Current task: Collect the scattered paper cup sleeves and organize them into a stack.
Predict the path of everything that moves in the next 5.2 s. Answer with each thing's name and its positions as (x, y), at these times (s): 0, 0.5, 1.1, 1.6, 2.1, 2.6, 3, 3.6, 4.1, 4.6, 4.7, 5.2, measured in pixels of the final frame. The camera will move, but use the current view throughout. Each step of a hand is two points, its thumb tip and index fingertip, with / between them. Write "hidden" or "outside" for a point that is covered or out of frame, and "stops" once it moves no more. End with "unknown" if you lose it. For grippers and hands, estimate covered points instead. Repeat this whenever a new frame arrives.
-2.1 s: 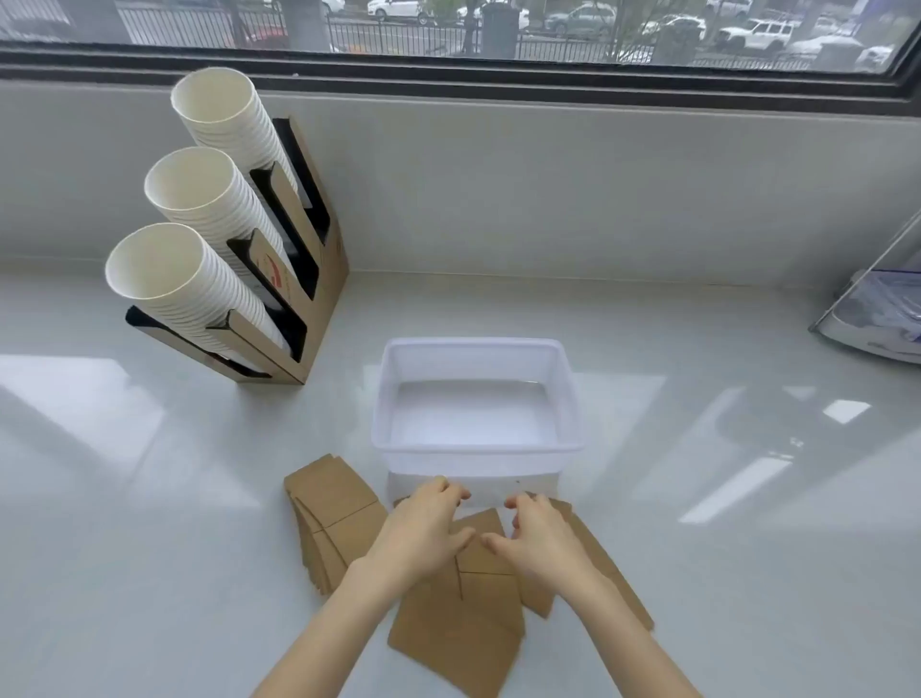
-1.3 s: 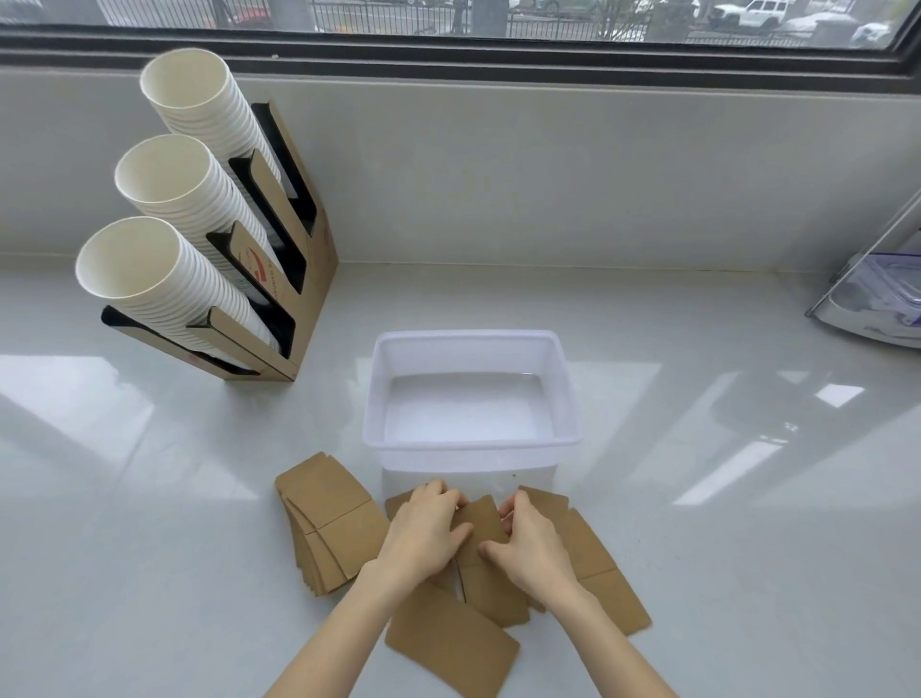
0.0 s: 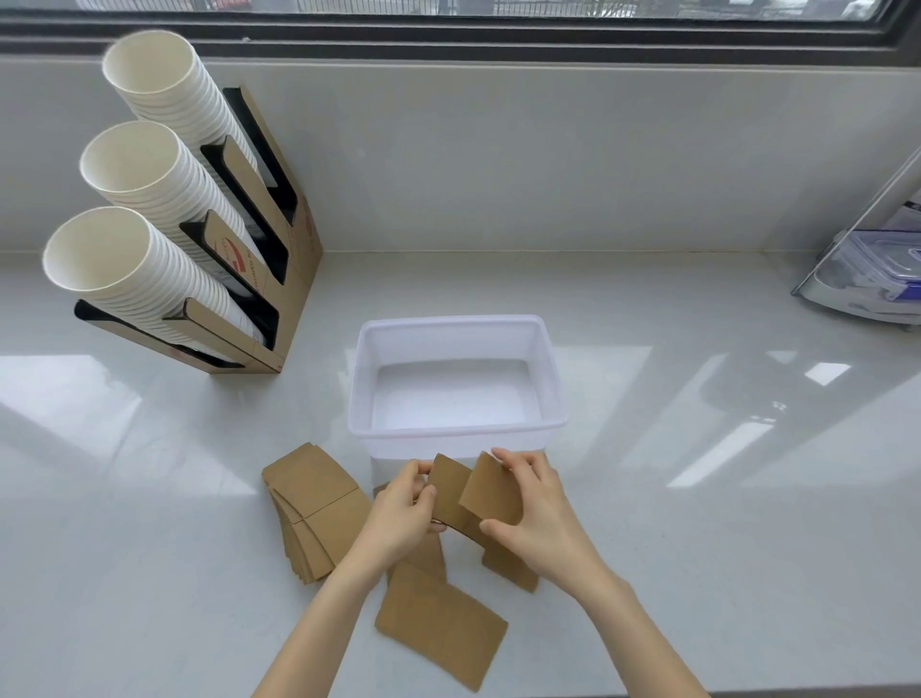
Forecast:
brown paper cup sleeve: (455, 498) (439, 501) (429, 502) (424, 500) (412, 512) hidden hidden hidden hidden hidden hidden hidden
brown paper cup sleeve: (497, 496) (448, 498) (428, 499) (421, 498) (408, 512) hidden hidden hidden hidden hidden hidden hidden
brown paper cup sleeve: (514, 561) (514, 561) (500, 532) (498, 513) (422, 523) (385, 530) (330, 520) (314, 530) (320, 538) (298, 524) hidden hidden
brown paper cup sleeve: (442, 626) (442, 626) (442, 626) (442, 626) (442, 626) (442, 626) (442, 626) (450, 584) (505, 508) (425, 498) (419, 502) (378, 493)
left hand: (426, 480)/(444, 468) (429, 493)/(437, 475) (390, 482)/(398, 465) (386, 480)/(393, 463) (390, 483)/(409, 466) (403, 491)/(408, 466) (351, 485)/(349, 460) (345, 491)/(342, 464) (357, 487)/(355, 462) (369, 491)/(387, 474) (370, 485)/(392, 478) (333, 478)/(341, 469)
right hand: (480, 513)/(486, 442) (432, 523)/(434, 449) (486, 523)/(550, 498) (536, 500)/(530, 459) (471, 481)/(452, 446) (436, 483)/(439, 447) (428, 541)/(453, 490) (445, 595)/(463, 543) (488, 520)/(516, 471) (415, 516)/(431, 445) (412, 521)/(421, 447) (435, 485)/(447, 441)

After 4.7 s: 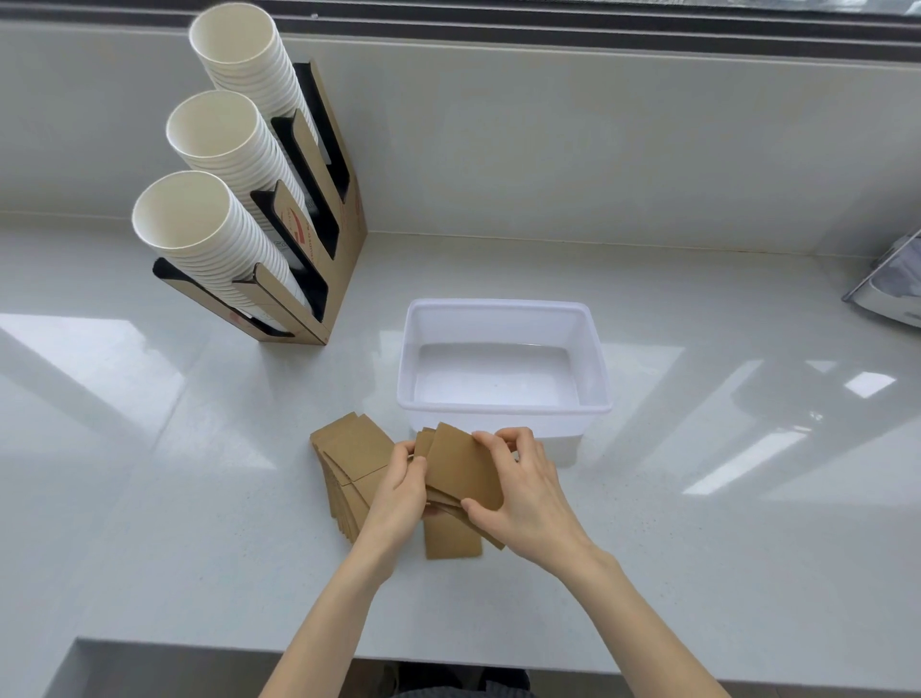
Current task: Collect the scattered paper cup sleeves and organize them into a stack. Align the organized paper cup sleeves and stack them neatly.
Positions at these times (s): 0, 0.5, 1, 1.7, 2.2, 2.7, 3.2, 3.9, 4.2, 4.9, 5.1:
brown paper cup sleeve: (469, 472) (430, 460) (394, 456) (395, 453) (403, 450) hidden hidden hidden hidden hidden hidden
brown paper cup sleeve: (450, 530) (450, 530) (441, 508) (448, 506) (549, 464) (465, 460) (497, 462) (517, 490) (522, 492) (515, 500) (516, 501)
left hand: (421, 453)/(442, 449) (386, 444)/(393, 436) (354, 444)/(359, 430) (354, 441)/(357, 428) (360, 437)/(364, 426) (398, 438)/(416, 434) (464, 449)/(465, 443) (480, 501)/(471, 463) (483, 503)/(475, 458) (477, 510)/(472, 472) (480, 512)/(469, 467)
right hand: (460, 490)/(470, 422) (482, 459)/(493, 418) (419, 539)/(468, 497) (458, 517)/(474, 494) (589, 471)/(595, 481) (509, 460)/(505, 451) (529, 462)/(540, 431) (550, 501)/(546, 456) (552, 503)/(553, 462) (555, 510)/(544, 463) (555, 509)/(550, 458)

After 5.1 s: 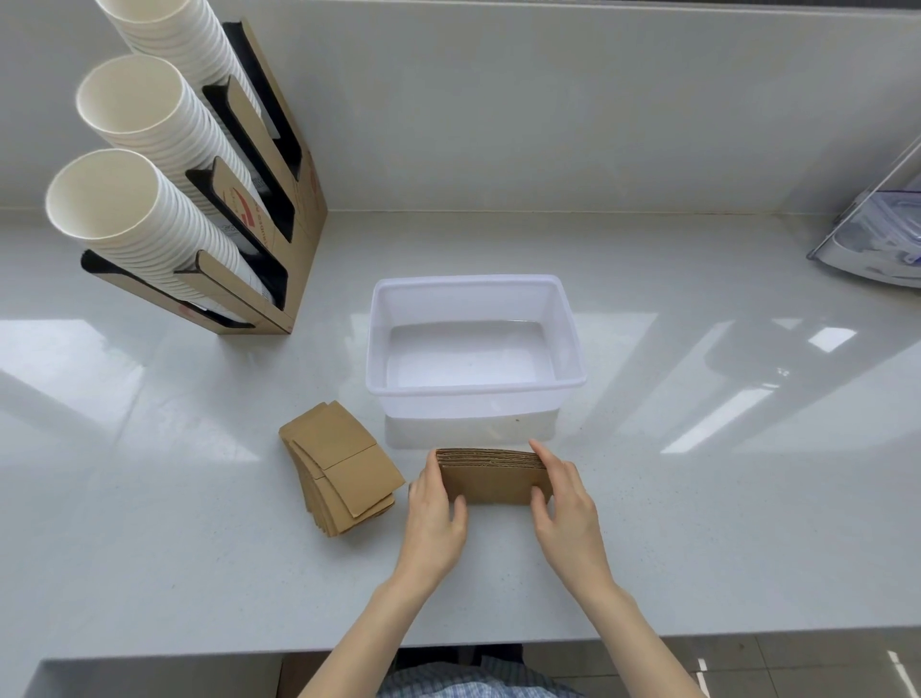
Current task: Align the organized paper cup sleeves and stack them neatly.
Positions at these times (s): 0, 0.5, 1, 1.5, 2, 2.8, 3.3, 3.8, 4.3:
pile of brown cup sleeves: (341, 466) (341, 466) (341, 466) (341, 466) (313, 459) (314, 464) (310, 478) (321, 470) (405, 456)
brown paper cup sleeve: (494, 482) (505, 463) (418, 445) (346, 447) (334, 459) (341, 476) (337, 481) (342, 466) (420, 458)
left hand: (460, 494)/(447, 450) (463, 458)/(455, 424) (370, 414)/(376, 394) (314, 403)/(317, 384) (328, 424)/(259, 415) (338, 439)/(309, 430) (323, 448)/(284, 444) (322, 448)/(296, 432) (396, 463)/(350, 422)
right hand: (535, 485)/(527, 435) (545, 470)/(541, 425) (455, 449)/(447, 438) (377, 451)/(381, 442) (364, 463)/(372, 448) (358, 479)/(343, 459) (354, 477)/(365, 446) (365, 482)/(376, 458) (446, 470)/(460, 430)

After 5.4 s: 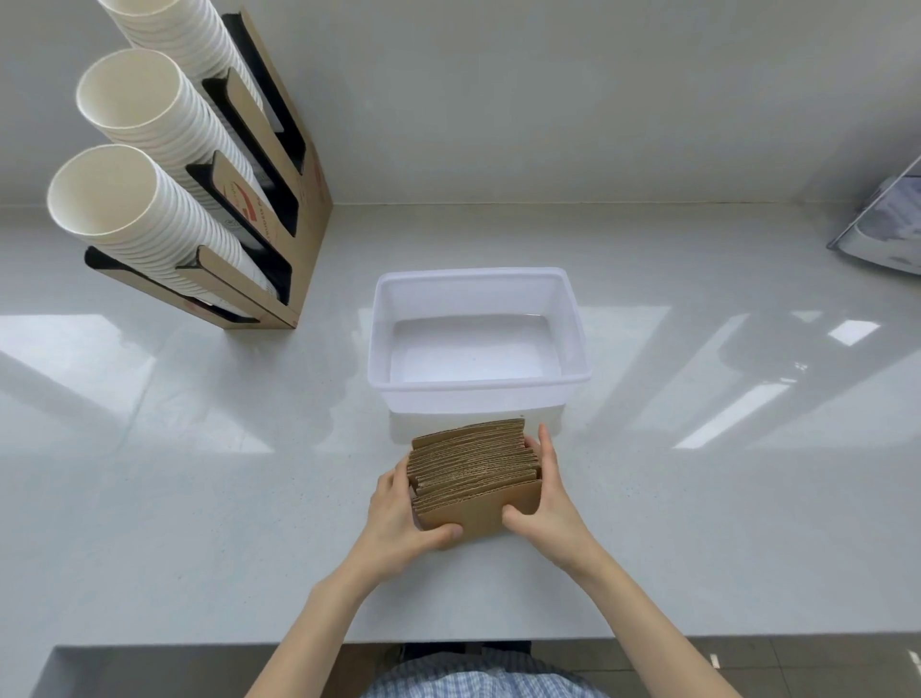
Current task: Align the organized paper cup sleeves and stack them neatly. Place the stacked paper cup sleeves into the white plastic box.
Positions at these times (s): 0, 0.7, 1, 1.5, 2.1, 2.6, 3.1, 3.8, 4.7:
pile of brown cup sleeves: (473, 479) (472, 474) (469, 479) (467, 476) (468, 474) (458, 449) (440, 392) (416, 325) (444, 294)
left hand: (464, 529)/(429, 440) (466, 519)/(426, 434) (454, 524)/(402, 422) (448, 521)/(410, 430) (446, 515)/(432, 436) (425, 457)/(415, 396) (415, 393)/(404, 346) (391, 325)/(390, 282) (360, 290)/(365, 277)
right hand: (500, 507)/(534, 422) (489, 510)/(526, 429) (489, 513)/(523, 430) (496, 509)/(504, 421) (492, 506)/(512, 417) (486, 460)/(501, 391) (465, 395)/(492, 341) (421, 305)/(433, 266) (439, 288)/(441, 309)

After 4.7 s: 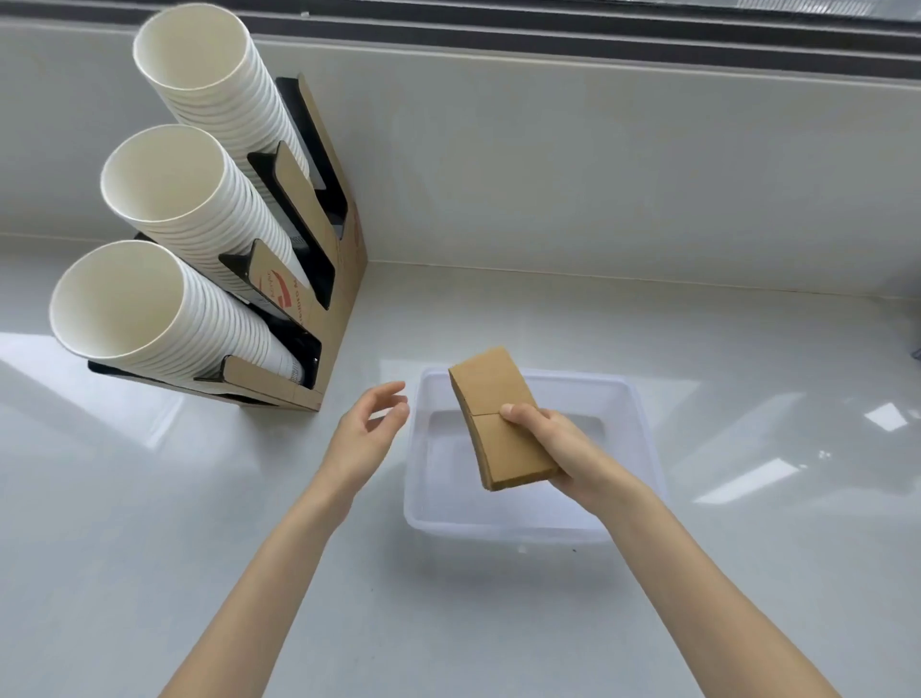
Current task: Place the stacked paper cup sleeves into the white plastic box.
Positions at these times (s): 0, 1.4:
pile of brown cup sleeves: (502, 419) (444, 457)
left hand: (402, 401)/(407, 381) (409, 420)/(411, 407)
right hand: (495, 409)/(492, 424) (429, 449)/(464, 440)

